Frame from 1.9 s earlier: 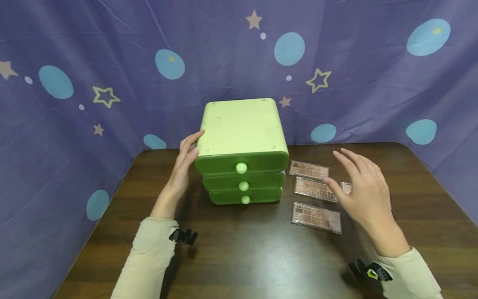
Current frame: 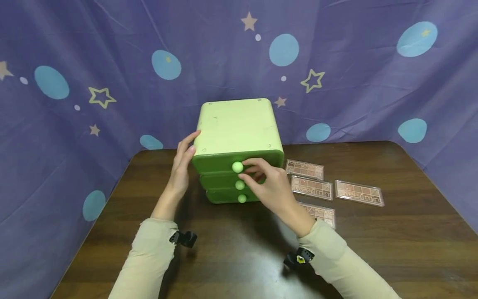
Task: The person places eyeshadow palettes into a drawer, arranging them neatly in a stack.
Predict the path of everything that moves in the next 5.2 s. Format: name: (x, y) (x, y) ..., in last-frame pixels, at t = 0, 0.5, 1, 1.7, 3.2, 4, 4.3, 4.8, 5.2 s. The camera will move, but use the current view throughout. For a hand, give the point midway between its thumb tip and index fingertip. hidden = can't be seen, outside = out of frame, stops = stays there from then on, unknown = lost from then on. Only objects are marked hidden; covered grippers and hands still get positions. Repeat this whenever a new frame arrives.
green drawer with round knob: (238, 162) (237, 162) (238, 165) (238, 174) (240, 186) stops
right hand: (235, 171) (233, 169) (233, 175) (232, 192) (236, 214) (254, 224) (276, 228) (300, 220) (309, 217)

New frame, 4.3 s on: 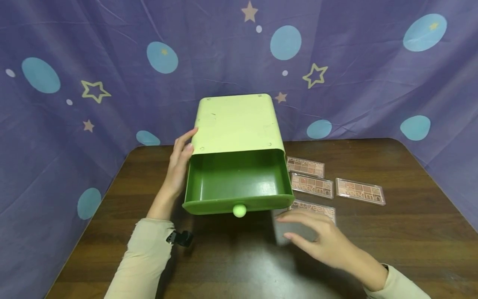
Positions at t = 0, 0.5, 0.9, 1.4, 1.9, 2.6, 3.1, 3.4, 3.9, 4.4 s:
clear-cased eyeshadow palette: (311, 212) (311, 212) (311, 212) (311, 214) (311, 213) (321, 203) (328, 191) (329, 185) (323, 179) (303, 175)
right hand: (276, 228) (300, 219) (309, 216) (308, 216) (308, 214) (318, 204) (328, 194) (330, 189) (324, 183) (303, 180)

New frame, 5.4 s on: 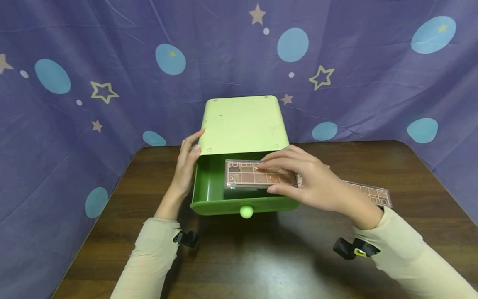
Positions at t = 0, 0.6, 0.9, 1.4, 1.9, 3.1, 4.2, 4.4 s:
clear-cased eyeshadow palette: (261, 174) (247, 184) stops
right hand: (258, 179) (244, 187) (246, 187) (245, 189) (246, 187) (338, 174) (373, 185) (371, 187)

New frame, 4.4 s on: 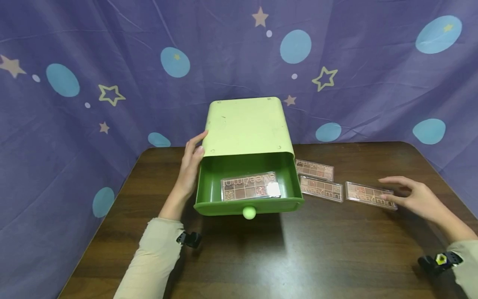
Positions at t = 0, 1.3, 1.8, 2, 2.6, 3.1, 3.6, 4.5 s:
clear-cased eyeshadow palette: (371, 196) (371, 192) (372, 190) (369, 189) (359, 187) (343, 185) (323, 182) (274, 179)
right hand: (375, 189) (365, 194) (364, 190) (361, 189) (355, 188) (339, 188) (318, 184) (268, 183)

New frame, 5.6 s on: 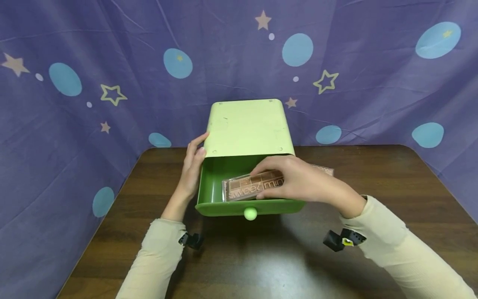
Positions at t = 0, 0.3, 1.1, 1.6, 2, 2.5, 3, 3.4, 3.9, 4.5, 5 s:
clear-cased eyeshadow palette: (322, 191) (322, 191) (322, 191) (322, 191) (322, 191) (322, 191) (322, 191) (322, 191) (322, 191) (325, 188) (330, 183)
right hand: (249, 188) (247, 190) (265, 180) (304, 180) (324, 179) (329, 184) (327, 189) (322, 192) (319, 195) (322, 191) (329, 187)

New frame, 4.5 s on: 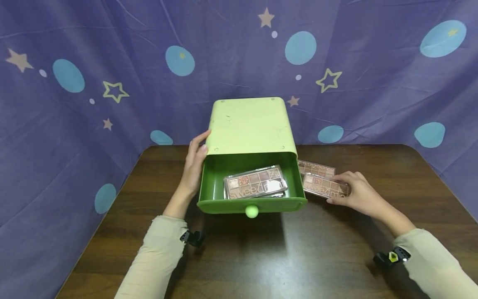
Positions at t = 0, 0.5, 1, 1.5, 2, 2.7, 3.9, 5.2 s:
clear-cased eyeshadow palette: (326, 187) (332, 182) (337, 182) (339, 178) (323, 178) (282, 175) (259, 184) (258, 183)
right hand: (324, 190) (330, 186) (337, 186) (342, 183) (324, 183) (284, 178) (262, 187) (303, 165)

